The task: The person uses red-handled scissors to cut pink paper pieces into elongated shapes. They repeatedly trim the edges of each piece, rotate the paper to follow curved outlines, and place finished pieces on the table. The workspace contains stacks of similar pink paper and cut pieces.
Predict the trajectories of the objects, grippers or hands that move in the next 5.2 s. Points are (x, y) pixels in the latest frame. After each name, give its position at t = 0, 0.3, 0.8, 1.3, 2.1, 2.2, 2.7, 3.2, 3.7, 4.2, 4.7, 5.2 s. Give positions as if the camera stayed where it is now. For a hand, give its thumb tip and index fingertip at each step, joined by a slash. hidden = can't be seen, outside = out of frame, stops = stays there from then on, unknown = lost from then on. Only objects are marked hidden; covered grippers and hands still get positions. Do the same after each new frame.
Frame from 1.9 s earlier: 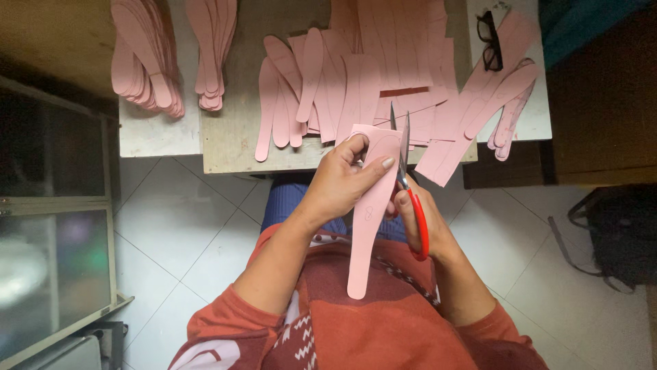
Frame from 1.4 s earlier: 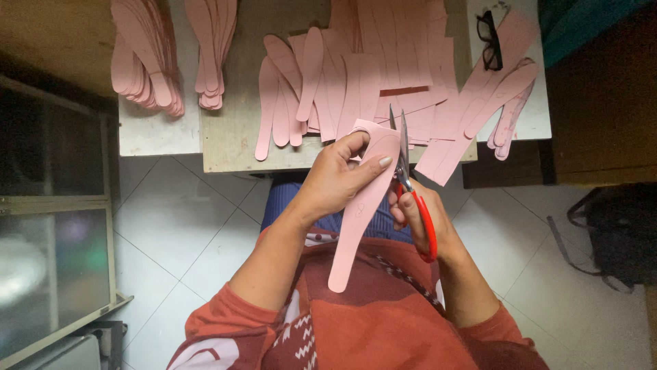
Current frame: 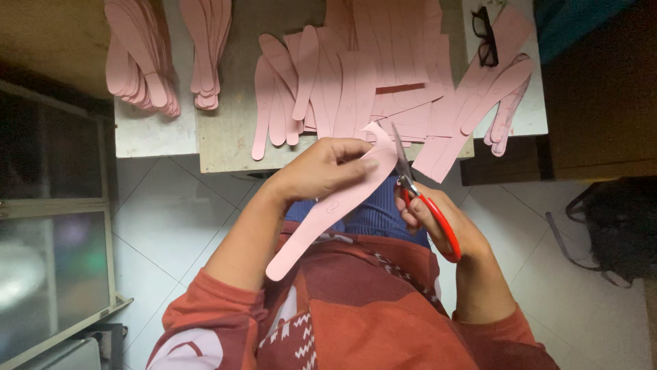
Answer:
red-handled scissors: (409, 187) (408, 169) (405, 172) (397, 182) (392, 187) stops
pink insole-shaped paper piece: (335, 203) (332, 147) (325, 155) (308, 134) (296, 110) (297, 107) (312, 95) (313, 93) (312, 87) (312, 85) (331, 89) (331, 89)
left hand: (366, 162)/(378, 159) (390, 162)/(392, 170) (377, 149)/(396, 156) (360, 142)/(365, 136) (349, 137)/(337, 126) (348, 136)/(334, 124) (371, 149)/(353, 125) (372, 148)/(354, 121) (366, 148)/(349, 120) (358, 139)/(345, 112) (365, 144)/(359, 125) (363, 143)/(357, 122)
right hand: (413, 197)/(403, 211) (415, 177)/(385, 190) (411, 185)/(370, 173) (405, 189)/(377, 202) (400, 192)/(385, 216) (398, 194)/(383, 216) (393, 197)/(368, 196) (397, 198)/(375, 205) (391, 196)/(381, 213) (388, 197)/(386, 217) (388, 199)/(371, 197) (386, 195)/(388, 216)

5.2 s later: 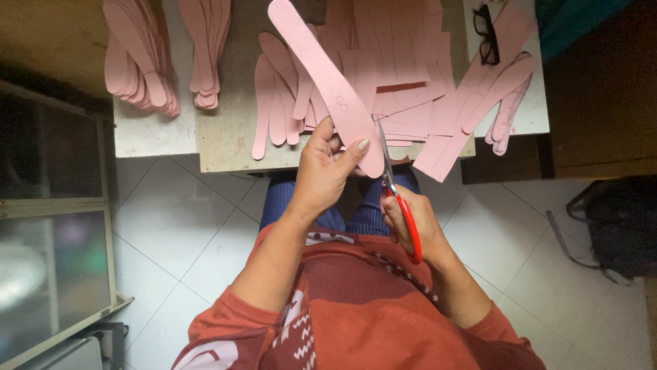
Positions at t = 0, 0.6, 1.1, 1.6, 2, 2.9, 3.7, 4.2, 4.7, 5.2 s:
red-handled scissors: (391, 186) (394, 180) (395, 181) (381, 137) (400, 133) (397, 167) (382, 178) (386, 181) stops
pink insole-shaped paper piece: (332, 88) (322, 91) (309, 58) (312, 66) stops
pink paper sheet with traced outlines: (362, 86) (362, 86) (362, 86) (362, 86) (349, 91) (325, 131) (347, 192) (350, 198) (355, 198) (348, 194)
left hand: (363, 142)/(358, 121) (350, 139)/(346, 117) (326, 92)/(326, 73) (325, 135)/(292, 110) (341, 143)/(332, 127) (331, 117)/(329, 105) (346, 157)/(341, 120) stops
right hand: (387, 194)/(388, 215) (389, 186)/(388, 209) (389, 185)/(387, 206) (351, 146)/(376, 149) (359, 142)/(378, 137) (367, 190)/(378, 181) (380, 197)/(364, 185) (385, 202)/(371, 191) (385, 200)/(374, 197) (385, 199)/(380, 199)

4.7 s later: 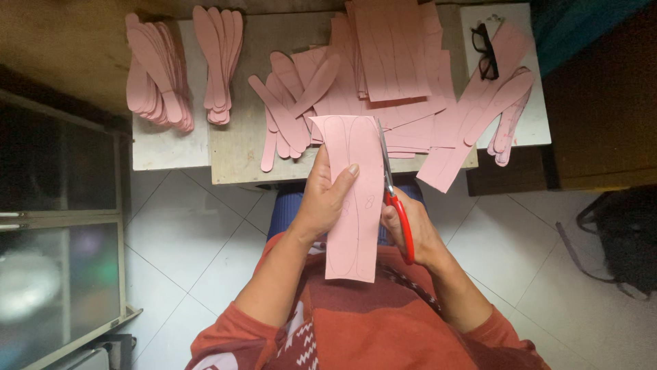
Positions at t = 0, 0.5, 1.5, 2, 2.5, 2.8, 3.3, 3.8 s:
red-handled scissors: (390, 191) (392, 192) (400, 185) (404, 188) (409, 184) (408, 171) (413, 173) (406, 178)
pink paper sheet with traced outlines: (354, 196) (352, 197) (354, 201) (355, 202) (353, 204) (345, 163) (340, 170) (326, 163)
left hand: (356, 168)/(349, 134) (355, 169)/(350, 136) (363, 171)/(370, 151) (367, 173)/(373, 149) (342, 162)/(365, 144) (379, 173)/(391, 187) (366, 174)/(381, 174) (347, 168)/(358, 159)
right hand: (389, 209)/(378, 208) (388, 209)/(385, 210) (398, 198)/(377, 183) (403, 197)/(387, 204) (419, 190)/(397, 210) (412, 178)/(384, 196) (418, 186)/(382, 166) (415, 190)/(384, 202)

